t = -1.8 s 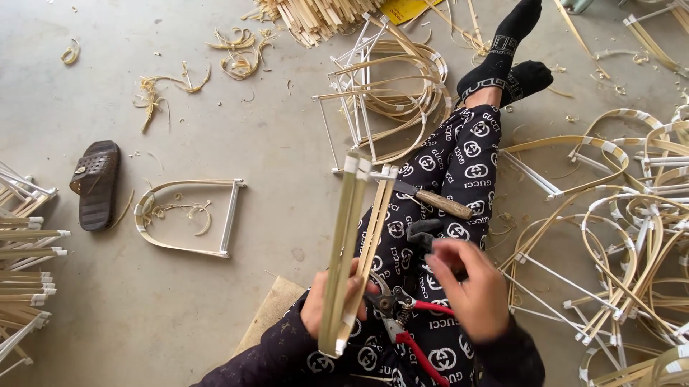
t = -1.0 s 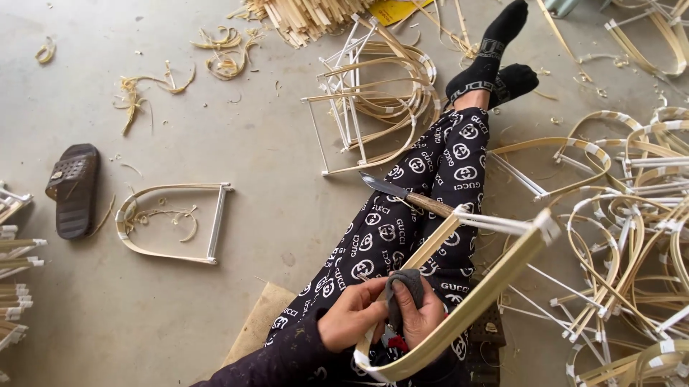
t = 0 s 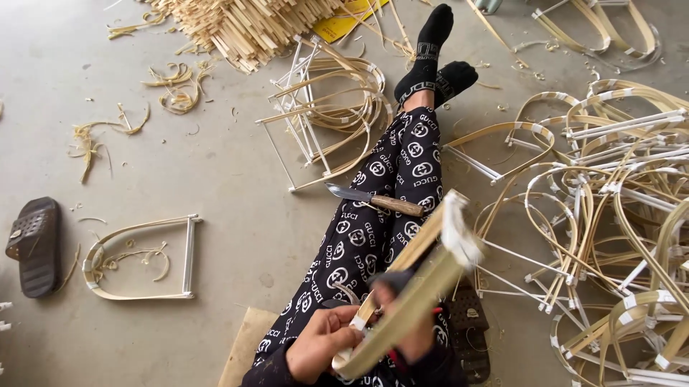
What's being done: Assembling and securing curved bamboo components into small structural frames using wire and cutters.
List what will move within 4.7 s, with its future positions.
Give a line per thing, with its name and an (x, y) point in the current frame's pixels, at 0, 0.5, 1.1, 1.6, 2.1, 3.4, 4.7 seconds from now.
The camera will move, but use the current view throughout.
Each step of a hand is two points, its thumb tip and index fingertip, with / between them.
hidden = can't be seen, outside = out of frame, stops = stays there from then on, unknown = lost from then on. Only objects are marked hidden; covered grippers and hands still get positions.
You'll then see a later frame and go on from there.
U-shaped bamboo frame with white crossbar: (409, 285) (399, 299) (424, 258) (420, 248) (448, 254) (407, 261) (304, 281)
dark gray cloth: (394, 284) (417, 252) (374, 272) (373, 265) (396, 254) (461, 218) (396, 249)
left hand: (358, 330)/(375, 320) (344, 257)/(372, 268) (338, 334)/(354, 328) (334, 335)/(349, 325) (358, 326)/(365, 319) (357, 328)/(360, 355) (276, 243)/(283, 216)
right hand: (386, 278)/(388, 275) (406, 254)/(410, 245) (361, 280)/(360, 281) (367, 271)/(375, 272) (382, 254)/(389, 257) (427, 217)/(431, 214) (385, 267)/(392, 233)

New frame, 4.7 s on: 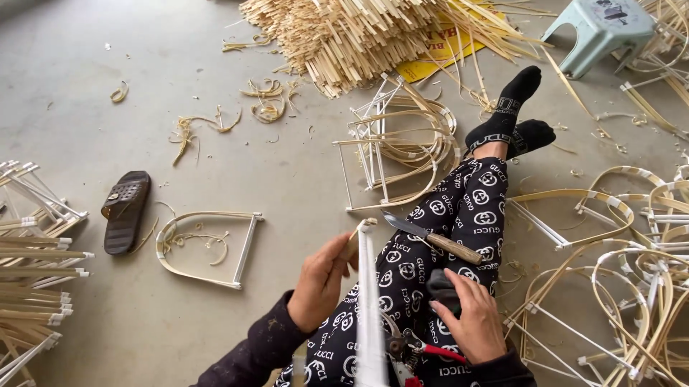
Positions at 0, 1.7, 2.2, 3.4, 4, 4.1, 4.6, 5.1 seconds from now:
U-shaped bamboo frame with white crossbar: (208, 248) (213, 228) (431, 273) (369, 261) (517, 327) (523, 329) (526, 326) (527, 319)
dark gray cloth: (442, 288) (435, 282) hidden (429, 284) (424, 322) (440, 313) (462, 310) (458, 314)
left hand: (344, 253)/(357, 230) (219, 251)/(224, 242) (345, 296)/(363, 272) (351, 306)/(363, 301) (411, 330)/(429, 313) (418, 337)/(436, 317) (423, 340)/(441, 322) (424, 335)/(444, 310)
right hand: (435, 303)/(449, 271) (552, 313)/(542, 307) (447, 294)/(448, 269) (430, 303)/(439, 265) (412, 322)/(419, 310) (428, 308)/(439, 301) (440, 307)/(452, 301) (445, 314)/(457, 310)

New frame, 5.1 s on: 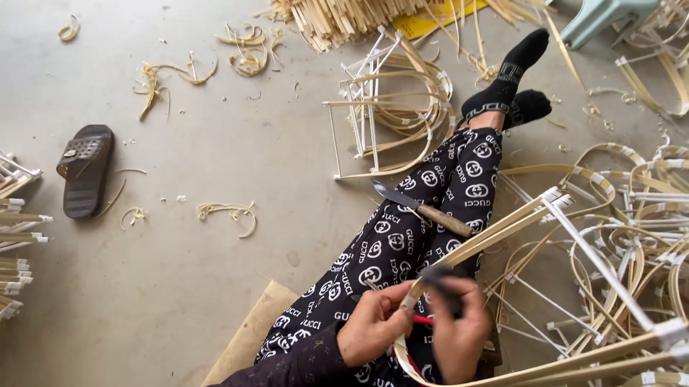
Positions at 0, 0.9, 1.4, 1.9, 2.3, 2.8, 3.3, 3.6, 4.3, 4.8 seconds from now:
U-shaped bamboo frame with white crossbar: (522, 299) (513, 295) (509, 314) (513, 324) (463, 298) (435, 310) (440, 324) (442, 324) (428, 322) (478, 253)
dark gray cloth: (442, 286) (416, 302) (490, 301) (529, 259) (471, 261) (481, 242) (414, 284) (426, 282) (430, 298) (413, 294)
left hand: (414, 310)/(434, 285) (404, 311)/(424, 290) (398, 316)/(420, 288) (401, 348)/(429, 326) (392, 348)/(417, 326) (372, 350)/(396, 329) (406, 312)/(418, 309) (406, 311)/(416, 309) (376, 271)/(390, 260) (364, 311)/(374, 283)
right hand: (434, 289)/(446, 285) (418, 304)/(427, 291) (465, 314)/(472, 296) (502, 257)/(503, 252) (466, 269)/(465, 271) (475, 264)/(471, 258) (416, 286)/(418, 276) (420, 288)/(419, 276) (428, 303)/(426, 289) (414, 296)/(403, 282)

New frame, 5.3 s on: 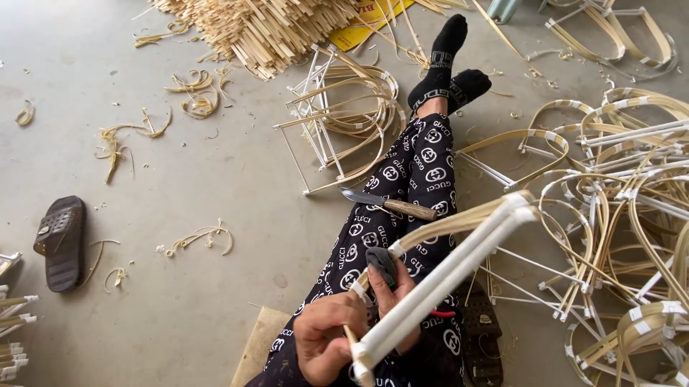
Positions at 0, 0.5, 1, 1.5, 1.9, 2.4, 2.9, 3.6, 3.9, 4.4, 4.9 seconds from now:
U-shaped bamboo frame with white crossbar: (436, 277) (410, 266) (436, 281) (420, 237) (432, 248) (426, 241) (410, 277) (416, 286) (401, 267) (427, 307) (395, 301)
dark gray cloth: (381, 266) (377, 259) (389, 258) (385, 252) (390, 258) (385, 262) (468, 239) (438, 220) (442, 228) (448, 242) (397, 265)
left hand: (353, 348)/(364, 333) (330, 341)/(348, 329) (365, 355)/(371, 337) (370, 324)/(378, 316) (369, 317)/(376, 335) (359, 311)/(369, 330) (349, 289)/(383, 308) (370, 325)/(385, 315) (366, 320)/(383, 309) (374, 312)/(391, 305) (370, 303)/(385, 296)
right hand: (373, 270)/(370, 264) (371, 267)/(365, 263) (377, 258)/(384, 254) (375, 265)/(374, 278) (380, 261)/(383, 250) (387, 261)/(388, 253) (451, 229)/(454, 223) (420, 236)/(421, 233) (391, 272)/(384, 267) (430, 241)/(433, 238) (389, 273)/(385, 271)

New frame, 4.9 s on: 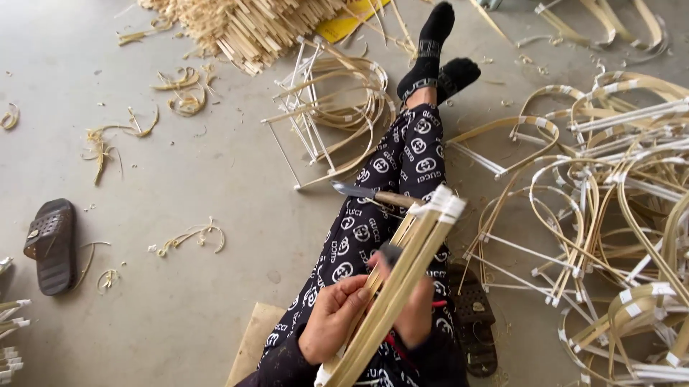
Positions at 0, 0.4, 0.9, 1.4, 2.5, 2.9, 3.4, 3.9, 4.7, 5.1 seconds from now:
U-shaped bamboo frame with white crossbar: (390, 290) (388, 296) (386, 299) (370, 315) (304, 304) (337, 318) (357, 333) (350, 284) (295, 322) (325, 343)
dark gray cloth: (390, 255) (383, 270) (380, 269) (392, 260) (375, 282) (381, 273) (387, 262) stops
red-handled pruning shears: (390, 333) (390, 333) (390, 333) (390, 333) (390, 333) (390, 333) (390, 333) (390, 333) (362, 312) (411, 291)
left hand: (365, 294)/(380, 286) (364, 300)/(381, 293) (362, 301)/(376, 290) (344, 314)/(361, 305) (313, 301)/(324, 292) (312, 319)/(326, 307) (362, 291)/(375, 279) (284, 266)/(290, 226) (335, 249)/(346, 243) (345, 290)/(359, 280)
right hand: (383, 262)/(379, 261) (380, 271)/(378, 271) (374, 271)/(373, 268) (382, 268)/(381, 252) (369, 289)/(366, 261) (368, 286)/(363, 251) (366, 316)/(366, 293) (392, 298)/(379, 282) (374, 351)/(375, 281) (420, 310)/(415, 263)

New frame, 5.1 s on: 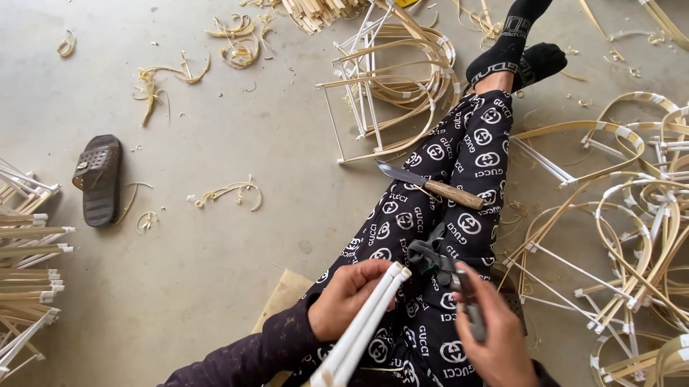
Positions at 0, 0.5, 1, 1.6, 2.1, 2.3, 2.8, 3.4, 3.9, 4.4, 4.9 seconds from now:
U-shaped bamboo frame with white crossbar: (358, 328) (379, 338) (382, 352) (357, 329) (388, 287) (411, 272) (465, 298) (476, 311) (342, 257) (340, 266) (387, 291)
red-handled pruning shears: (467, 301) (478, 310) (429, 346) (435, 313) (405, 320) stops
wooden-handled knife: (430, 185) (430, 185) (430, 185) (430, 185) (430, 185) (430, 185) (430, 185) (430, 185) (430, 185) (410, 184) (487, 307)
left hand: (387, 280)/(403, 271) (391, 299)/(406, 292) (396, 318)/(416, 311) (376, 282)/(391, 271) (325, 214)/(342, 199) (334, 219)/(349, 196) (415, 358)/(447, 335) (434, 386)/(460, 367) (371, 274)/(383, 263) (313, 268)/(328, 257) (348, 275)/(368, 271)
right hand: (460, 313)/(466, 264) (459, 330)/(472, 280) (436, 366)/(438, 303) (422, 323)/(437, 300) (453, 362)/(442, 305) (466, 318)/(468, 290) (468, 307)/(456, 289) (465, 316)/(456, 287) (385, 298)/(376, 296) (421, 198)/(427, 180) (486, 328)/(471, 318)

